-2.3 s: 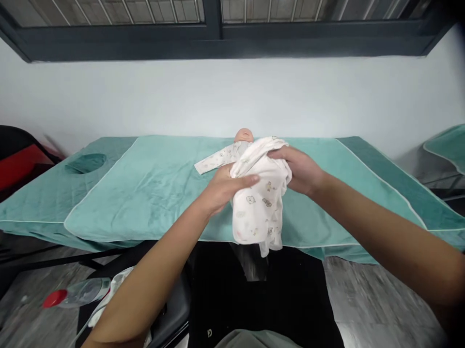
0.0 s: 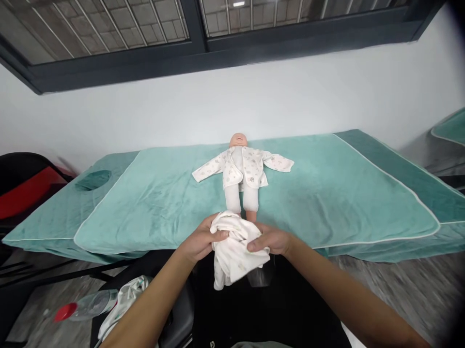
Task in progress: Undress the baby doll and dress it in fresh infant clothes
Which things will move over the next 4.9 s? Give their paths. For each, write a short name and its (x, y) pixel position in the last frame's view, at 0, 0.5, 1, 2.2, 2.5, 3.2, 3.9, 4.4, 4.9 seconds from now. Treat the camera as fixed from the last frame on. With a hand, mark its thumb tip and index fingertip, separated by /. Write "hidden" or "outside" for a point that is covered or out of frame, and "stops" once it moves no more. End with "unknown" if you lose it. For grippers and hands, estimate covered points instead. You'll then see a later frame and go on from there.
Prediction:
white patterned baby pants: (236, 246) (241, 240) (245, 241) (245, 209) (242, 210) (237, 212) (238, 207) (241, 206) (239, 201)
left hand: (230, 235)/(239, 218) (233, 223)/(240, 218) (247, 227)/(246, 226) (253, 185)/(250, 185) (232, 181)/(235, 186) (223, 176)/(227, 182) (227, 182)/(227, 179) (232, 185)/(231, 182) (228, 173)/(232, 179)
right hand: (251, 249)/(237, 240) (254, 230)/(249, 225) (260, 223)/(258, 223) (266, 182)/(264, 184) (268, 191)/(266, 193) (221, 187)/(232, 190) (230, 178)/(230, 184) (233, 178)/(229, 181) (239, 179)/(233, 179)

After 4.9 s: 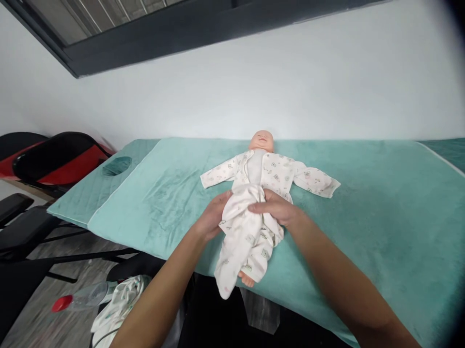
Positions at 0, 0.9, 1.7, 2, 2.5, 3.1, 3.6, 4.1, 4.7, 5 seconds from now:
white patterned baby pants: (246, 235) (242, 236) (241, 244) (237, 253) (238, 262) (238, 245) (241, 244) (241, 244) (243, 244) (242, 249)
left hand: (235, 198)/(240, 202) (234, 202)/(237, 200) (224, 230)/(224, 222) (215, 258)/(216, 244) (226, 269)/(225, 256) (227, 199)/(224, 206) (237, 188)/(237, 186) (216, 200)/(214, 200) (225, 213)/(223, 218) (215, 221)/(216, 223)
right hand: (249, 213)/(241, 206) (238, 238)/(224, 215) (236, 238)/(229, 229) (230, 241)/(234, 237) (232, 254)/(235, 244) (253, 223)/(246, 220) (265, 180)/(270, 177) (312, 165)/(309, 160) (245, 216)/(255, 219) (246, 227)/(258, 221)

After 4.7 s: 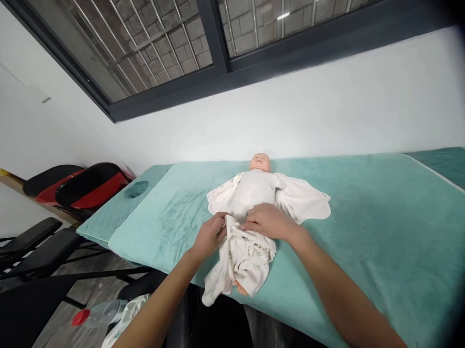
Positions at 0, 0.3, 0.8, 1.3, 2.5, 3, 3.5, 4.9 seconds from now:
white patterned baby pants: (243, 257) (243, 261) (249, 258) (249, 247) (249, 244) (250, 236) (250, 242) (255, 234)
left hand: (226, 227)/(225, 231) (217, 233)/(217, 235) (237, 225)/(233, 224) (232, 208)/(240, 196) (240, 198)/(243, 197) (236, 188)/(235, 192) (234, 200)/(229, 206) (235, 199)/(235, 199)
right hand: (242, 227)/(252, 231) (243, 237)/(253, 232) (251, 217)/(263, 217) (272, 203)/(270, 199) (255, 188)/(258, 190) (255, 187)/(264, 192) (268, 184)/(272, 187) (271, 194)/(273, 195)

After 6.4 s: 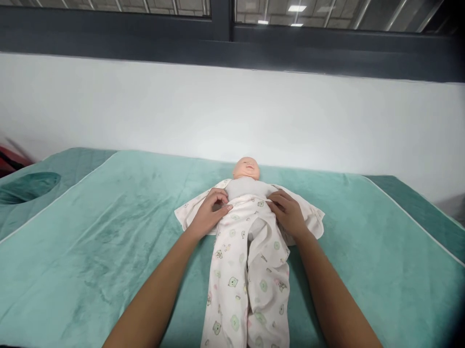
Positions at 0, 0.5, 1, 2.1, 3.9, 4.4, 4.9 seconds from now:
white patterned baby pants: (248, 269) (248, 261) (248, 258) (246, 255) (251, 259) (249, 258) (251, 253)
baby doll: (248, 218) (248, 218) (248, 218) (247, 211) (248, 215) (248, 214) (251, 210)
left hand: (231, 206)/(228, 205) (231, 188)/(227, 192) (224, 212)/(225, 213) (232, 210)/(232, 201) (230, 226)/(234, 223) (228, 220)/(227, 214) (235, 204)/(227, 205)
right hand: (269, 203)/(266, 204) (266, 191)/(267, 199) (269, 205)/(272, 212) (262, 207)/(259, 202) (265, 218)/(261, 216) (267, 218)/(261, 217) (260, 210)/(257, 203)

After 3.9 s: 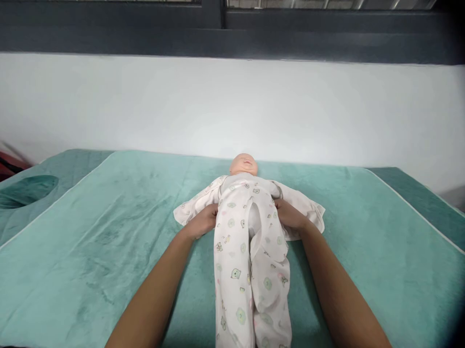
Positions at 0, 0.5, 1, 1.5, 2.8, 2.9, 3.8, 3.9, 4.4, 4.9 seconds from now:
white patterned baby pants: (251, 257) (249, 256) (251, 250) (246, 250) (247, 244) (247, 245) (246, 252) (245, 253) (247, 266) (246, 257)
left hand: (228, 225)/(233, 221) (227, 219)/(226, 213) (233, 202)/(226, 204) (223, 195)/(225, 190) (224, 180)/(222, 182) (224, 182)/(224, 180) (216, 213)/(223, 208) (223, 222)/(228, 219) (221, 234)/(226, 231) (219, 232)/(222, 230)
right hand: (265, 215)/(261, 213) (267, 215)/(260, 214) (259, 207)/(257, 200) (270, 195)/(265, 192) (262, 179)/(264, 182) (261, 180)/(260, 180) (271, 325)/(271, 321) (274, 335)/(268, 317) outside outside

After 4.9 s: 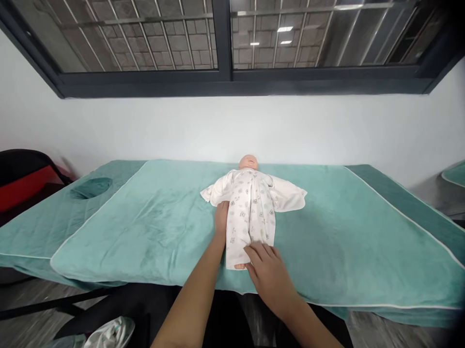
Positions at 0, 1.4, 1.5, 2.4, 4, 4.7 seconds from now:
white patterned baby pants: (250, 217) (249, 227) (249, 227) (252, 222) (257, 216) (255, 219)
left hand: (231, 209)/(233, 208) (231, 208)/(232, 208) (232, 208)/(233, 208) (227, 215)/(228, 209) (245, 200)/(248, 194) (242, 202)/(243, 205)
right hand: (251, 262)/(244, 253) (238, 174)/(239, 174) (238, 171)/(239, 172) (272, 204)/(270, 204) unknown

